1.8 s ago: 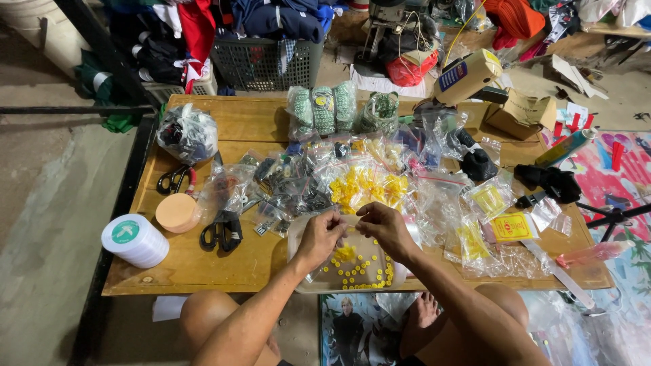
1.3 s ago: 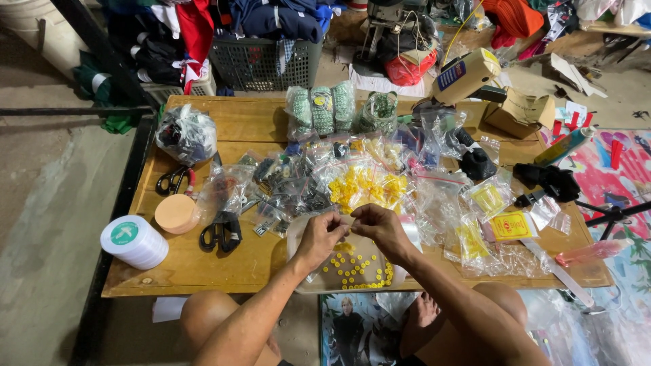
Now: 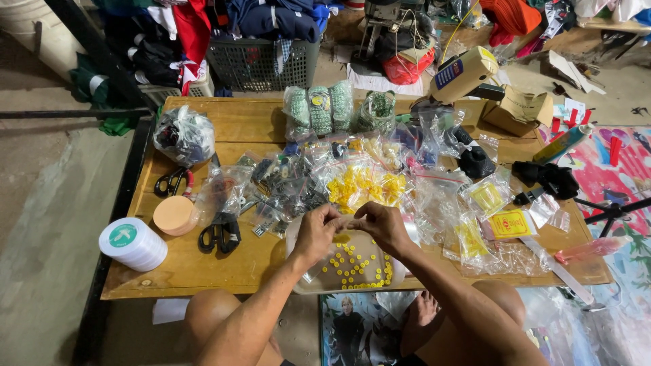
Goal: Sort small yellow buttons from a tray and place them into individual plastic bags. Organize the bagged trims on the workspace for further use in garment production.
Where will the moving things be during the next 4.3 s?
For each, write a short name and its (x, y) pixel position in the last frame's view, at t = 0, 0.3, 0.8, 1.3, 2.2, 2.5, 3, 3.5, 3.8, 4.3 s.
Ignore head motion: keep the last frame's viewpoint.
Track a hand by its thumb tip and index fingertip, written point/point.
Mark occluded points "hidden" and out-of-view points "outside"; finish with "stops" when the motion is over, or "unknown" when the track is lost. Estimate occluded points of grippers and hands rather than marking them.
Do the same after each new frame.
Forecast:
small clear zip bag: hidden hidden (317, 261) (331, 250) (340, 228) (340, 226) (341, 233) (342, 229) (319, 228) hidden
left hand: (345, 220)/(345, 225) (332, 208)/(333, 214) (317, 253)/(315, 253) (326, 246)/(326, 243) (344, 222)/(345, 221) (352, 223)/(336, 227) (355, 230)/(337, 231) (348, 234)/(339, 232) (323, 230)/(313, 231) (299, 232)/(298, 230)
right hand: (352, 226)/(358, 220) (342, 229)/(343, 232) (375, 175)/(381, 163) (357, 224)/(355, 219) (349, 225)/(348, 227) (346, 231)/(347, 212) (352, 234)/(348, 225) (351, 236)/(351, 233) (355, 240)/(355, 235) (358, 260)/(361, 260)

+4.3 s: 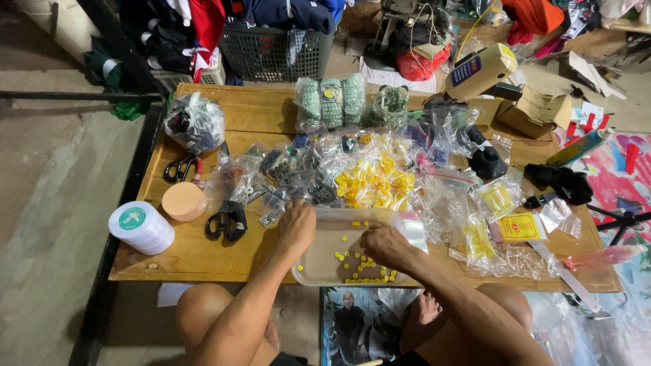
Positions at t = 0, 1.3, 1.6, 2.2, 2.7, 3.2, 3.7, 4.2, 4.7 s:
bunch of small yellow buttons: (365, 266) (373, 283) (367, 243) (360, 253) (364, 239) (359, 227) (371, 229) stops
left hand: (308, 223)/(307, 222) (312, 217)/(316, 220) (299, 211)/(303, 215) (299, 212)/(303, 213) (299, 214)/(303, 216) stops
right hand: (367, 254)/(369, 254) (330, 267)/(327, 281) (347, 265)/(332, 283) (380, 252)/(374, 259) (355, 266)/(342, 272) (349, 242)/(343, 237) (336, 239)/(318, 237) (365, 262)/(359, 264) (386, 240)/(387, 246)

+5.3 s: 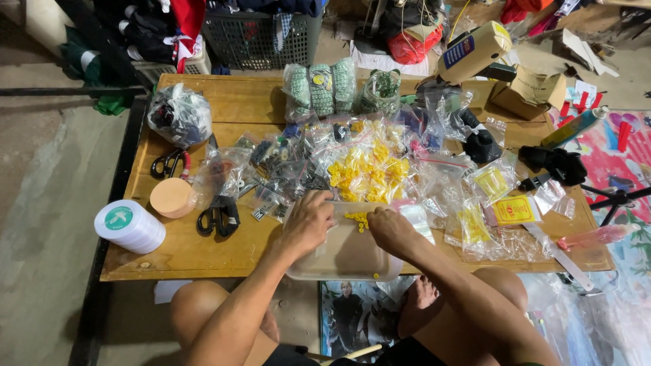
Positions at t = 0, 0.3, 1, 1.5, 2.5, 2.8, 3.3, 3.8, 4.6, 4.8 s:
small clear zip bag: hidden (338, 212) (343, 240) (347, 241) (346, 224) (343, 222) stops
left hand: (331, 220)/(326, 220) (338, 219)/(331, 218) (354, 220)/(346, 220) (358, 226)/(349, 217) (360, 233)/(359, 228) (360, 224)/(356, 224) (352, 223)/(338, 218) stops
right hand: (379, 229)/(377, 228) (372, 227)/(371, 222) (355, 224)/(355, 216) (356, 226)/(358, 224) (349, 229)/(346, 227) (352, 216)/(346, 210) (381, 231)/(373, 222) (372, 225)/(360, 217) (378, 223)/(380, 224) (379, 225)/(384, 226)

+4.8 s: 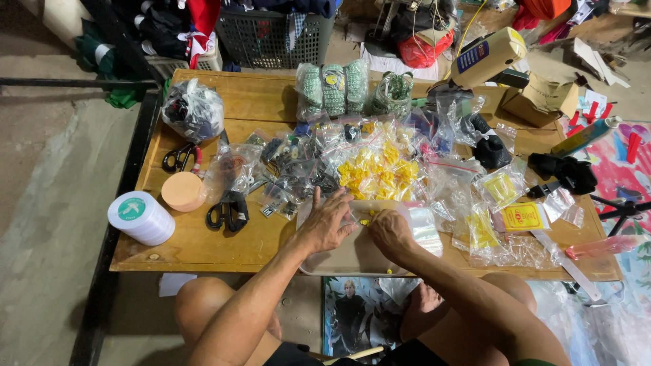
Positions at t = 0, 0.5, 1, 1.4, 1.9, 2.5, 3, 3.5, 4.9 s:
bunch of small yellow buttons: (369, 218) (369, 218) (369, 219) (368, 220) (367, 219) (377, 236) (377, 236) (376, 221) (370, 241)
left hand: (358, 227)/(346, 218) (359, 228)/(347, 219) (358, 227)/(346, 219) (357, 227)/(346, 219) (357, 227)/(345, 219) (365, 237)/(363, 221) (369, 239)/(364, 225) (356, 226)/(350, 216) (362, 235)/(360, 222)
right hand: (384, 227)/(389, 228) (389, 229)/(391, 230) (388, 231)/(390, 237) (387, 228)/(386, 228) (383, 227)/(383, 228) (371, 221)/(370, 216) (362, 222)/(356, 217) (379, 247)/(360, 227) (370, 225)/(366, 220)

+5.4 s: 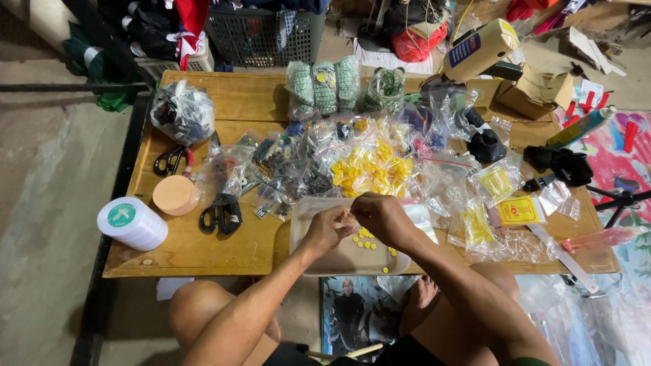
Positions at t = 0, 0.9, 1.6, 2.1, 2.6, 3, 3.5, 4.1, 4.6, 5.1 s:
small clear zip bag: (345, 221) (339, 214) (339, 213) (337, 210) (327, 206) (330, 207) stops
bunch of small yellow buttons: (365, 238) (363, 236) (364, 231) (373, 216) (377, 213) (380, 213) (385, 221) (363, 215) (367, 212) (369, 212)
left hand: (360, 233)/(356, 218) (351, 224)/(347, 212) (350, 221)/(347, 211) (350, 217)/(343, 208) (338, 208)/(332, 203) (341, 209)/(334, 205) (344, 212)/(337, 207) stops
right hand: (358, 216)/(351, 214) (373, 237)/(369, 217) (365, 243)/(358, 234) (363, 240)/(354, 246) (357, 231)/(349, 224) (365, 243)/(350, 239) (381, 265)/(391, 267) (374, 225)/(370, 220) (380, 232)/(374, 221) (379, 234)/(371, 221)

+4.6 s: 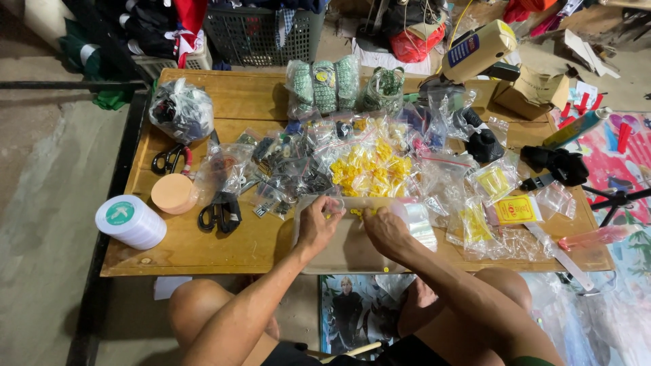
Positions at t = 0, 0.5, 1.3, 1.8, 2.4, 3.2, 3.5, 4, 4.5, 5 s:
bunch of small yellow buttons: (365, 212) (367, 212) (372, 209) (373, 207) (365, 214) (364, 222) (364, 220) (362, 218) (362, 217) (355, 227)
left hand: (344, 212)/(337, 208) (344, 214)/(337, 209) (343, 215)/(337, 209) (345, 214)/(338, 209) (346, 216)/(339, 210) (351, 225)/(352, 212) (350, 228)/(343, 224) (351, 227)/(351, 212) stops
right hand: (378, 232)/(372, 221) (377, 234)/(369, 221) (367, 221)/(365, 217) (366, 219)/(363, 217) (370, 221)/(366, 221) (358, 212)/(353, 207) (350, 213)/(345, 208) (354, 216)/(350, 210) (373, 221)/(370, 214) (365, 227)/(358, 218)

